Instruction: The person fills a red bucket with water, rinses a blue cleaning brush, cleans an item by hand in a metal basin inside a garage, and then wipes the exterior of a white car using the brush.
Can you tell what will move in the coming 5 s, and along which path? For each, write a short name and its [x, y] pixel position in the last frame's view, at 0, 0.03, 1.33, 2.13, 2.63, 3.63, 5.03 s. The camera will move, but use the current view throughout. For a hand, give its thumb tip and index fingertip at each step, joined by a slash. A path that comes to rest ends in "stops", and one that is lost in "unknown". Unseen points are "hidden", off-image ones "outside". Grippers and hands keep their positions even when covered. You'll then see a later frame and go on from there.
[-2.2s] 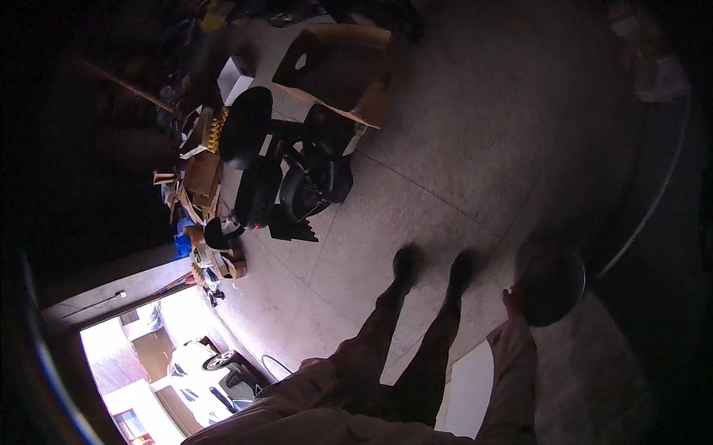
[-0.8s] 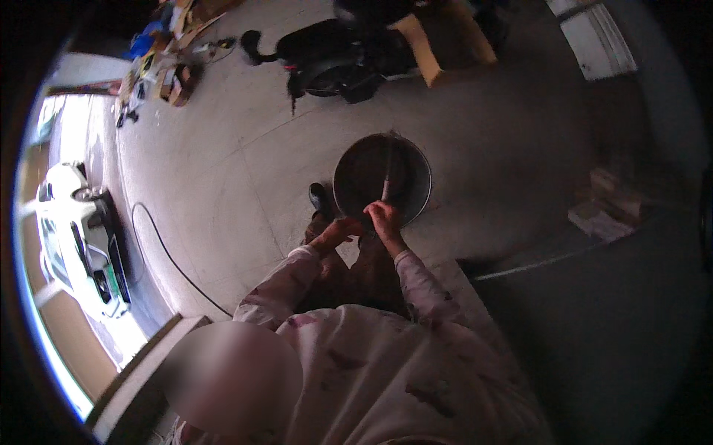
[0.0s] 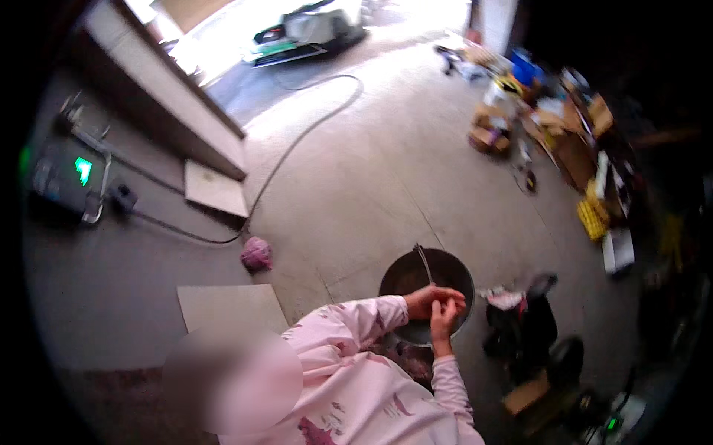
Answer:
stainless steel bucket: [427, 291] [424, 289] [339, 104] [349, 9] outside outside outside
left hand: [444, 303]/[455, 308] [445, 297]/[456, 302] [352, 83]/[362, 85] [363, 1]/[368, 2] outside outside outside
right hand: [434, 308]/[437, 301] [433, 302]/[437, 295] [349, 100]/[347, 98] [356, 13]/[355, 12] outside outside outside

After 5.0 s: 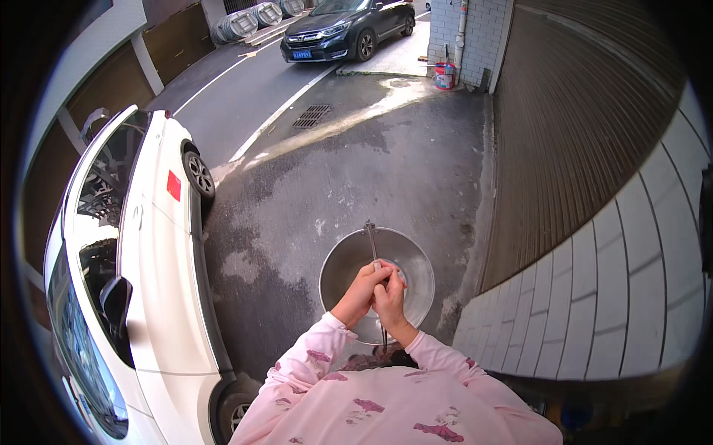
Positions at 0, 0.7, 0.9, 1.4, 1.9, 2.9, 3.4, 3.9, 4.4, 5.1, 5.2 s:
stainless steel bucket: [377, 285] [386, 131] [397, 110] [420, 72] [425, 58] [427, 44] [416, 49] [409, 53] [407, 62] [410, 67] [409, 67]
left hand: [390, 269]/[396, 273] [404, 122]/[406, 126] [413, 105]/[414, 108] [424, 66]/[425, 69] [436, 55]/[436, 57] [431, 42]/[431, 43] [413, 47]/[413, 47] [407, 53]/[407, 53] [403, 61]/[403, 61] [404, 65]/[405, 65] [405, 66]/[406, 67]
right hand: [378, 284]/[378, 265] [396, 130]/[397, 126] [405, 106]/[405, 105] [417, 72]/[418, 71] [430, 57]/[431, 56] [434, 44]/[434, 45] [447, 56]/[446, 57] [441, 62]/[440, 63] [434, 68]/[433, 70] [431, 74]/[430, 76] [431, 76]/[431, 78]

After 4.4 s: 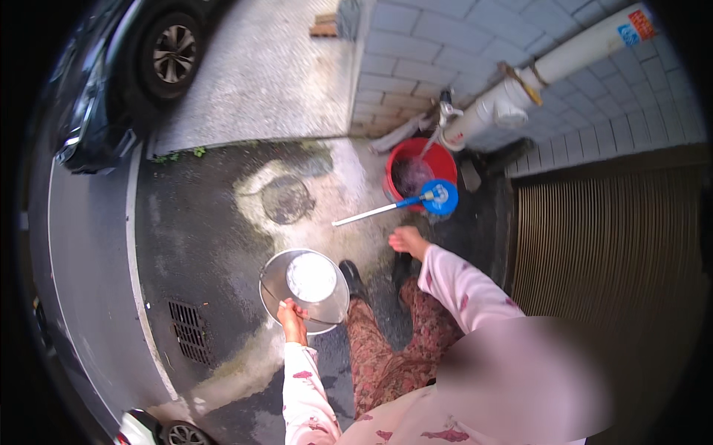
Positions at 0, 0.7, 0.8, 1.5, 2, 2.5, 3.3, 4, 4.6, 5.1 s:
stainless steel bucket: [304, 290] [316, 268] [315, 276] [320, 255] [337, 238] [355, 226] [352, 214] stops
blue long-handled cleaning brush: [410, 201] [416, 201] [414, 212] [459, 223] [490, 217] [469, 176] [475, 178] [477, 150] [489, 154] [465, 150]
left hand: [292, 302]/[291, 300] [298, 288]/[299, 287] [301, 289]/[304, 288] [314, 256]/[316, 257] [330, 239]/[330, 239] [350, 229]/[350, 228] [352, 217]/[351, 215] [406, 181]/[397, 168] [410, 192]/[410, 185] [409, 181]/[415, 178]
right hand: [397, 229]/[393, 232] [379, 210]/[377, 209] [382, 224]/[381, 222] [463, 240]/[466, 246] [500, 248]/[508, 256] [481, 201]/[488, 208] [494, 203]/[500, 211] [497, 161]/[504, 167] [509, 169]/[515, 174] [479, 167]/[487, 172]

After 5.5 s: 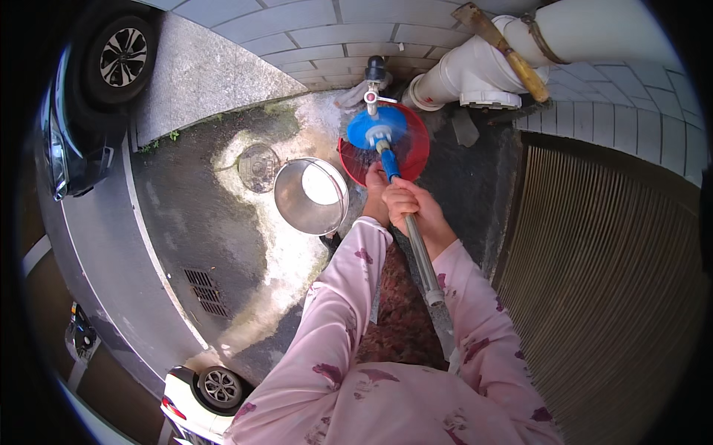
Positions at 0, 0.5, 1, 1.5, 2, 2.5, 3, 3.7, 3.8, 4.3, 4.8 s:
stainless steel bucket: [311, 196] [311, 196] [311, 196] [311, 196] [315, 191] [351, 165] [365, 148] stops
blue long-handled cleaning brush: [388, 160] [434, 176] [471, 191] [444, 177] [411, 175] [428, 174] [419, 184] [373, 163] stops
red plastic bucket: [384, 146] [407, 166] [439, 197] [435, 204] stops
left hand: [381, 163]/[390, 162] [421, 178]/[424, 177] [463, 218]/[468, 221] [416, 220]/[413, 216] [346, 191]/[340, 191] [354, 162]/[357, 168] [359, 156]/[356, 161] [364, 215]/[376, 224] [357, 209]/[377, 217] [372, 203]/[386, 204] [368, 211]/[377, 210]
right hand: [405, 177]/[414, 188] [444, 198]/[452, 208] [475, 212]/[480, 221] [457, 209]/[465, 216] [428, 196]/[433, 202] [444, 200]/[449, 206] [434, 211]/[441, 217] [365, 193]/[366, 197] [356, 193]/[358, 196] [378, 198]/[376, 205] [372, 202]/[370, 212]

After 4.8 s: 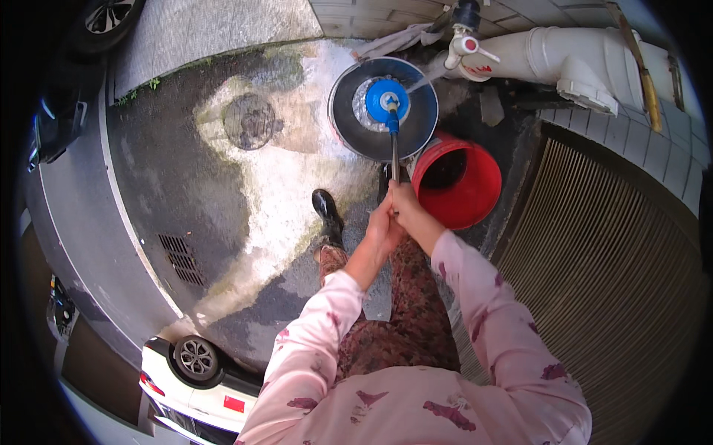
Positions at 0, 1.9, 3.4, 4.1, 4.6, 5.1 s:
blue long-handled cleaning brush: [393, 122] [320, 228] [186, 344] [239, 437] outside [162, 326]
left hand: [385, 188]/[397, 188] [350, 193]/[361, 204] [185, 321]/[195, 329] [230, 430]/[236, 430] [269, 440]/[272, 439] [314, 388]/[315, 385]
right hand: [385, 175]/[383, 187] [391, 363]/[400, 378] [261, 355]/[267, 356] [243, 409]/[242, 405] [252, 435]/[248, 431] [184, 330]/[182, 325]

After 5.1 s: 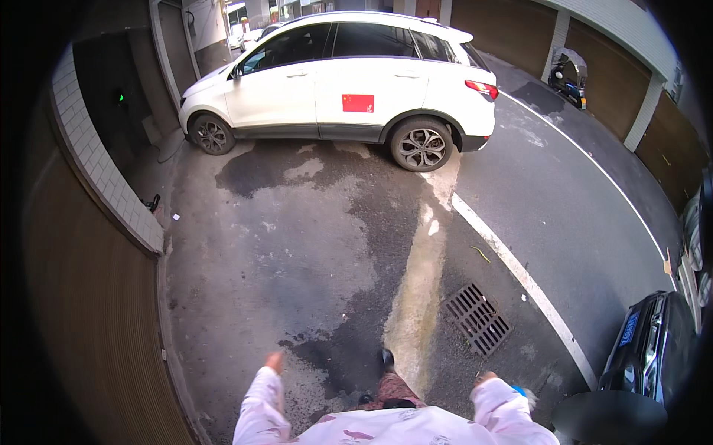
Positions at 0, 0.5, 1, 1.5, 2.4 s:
blue long-handled cleaning brush: [519, 393] [429, 268] [331, 143] [422, 194] [373, 96]
left hand: [282, 348]/[283, 350] [308, 310]/[311, 315] [368, 166]/[373, 173] [394, 194]/[399, 192] [392, 107]/[390, 109]
right hand: [491, 386]/[492, 385] [451, 322]/[455, 324] [368, 167]/[368, 170] [388, 193]/[388, 196] [390, 109]/[392, 108]

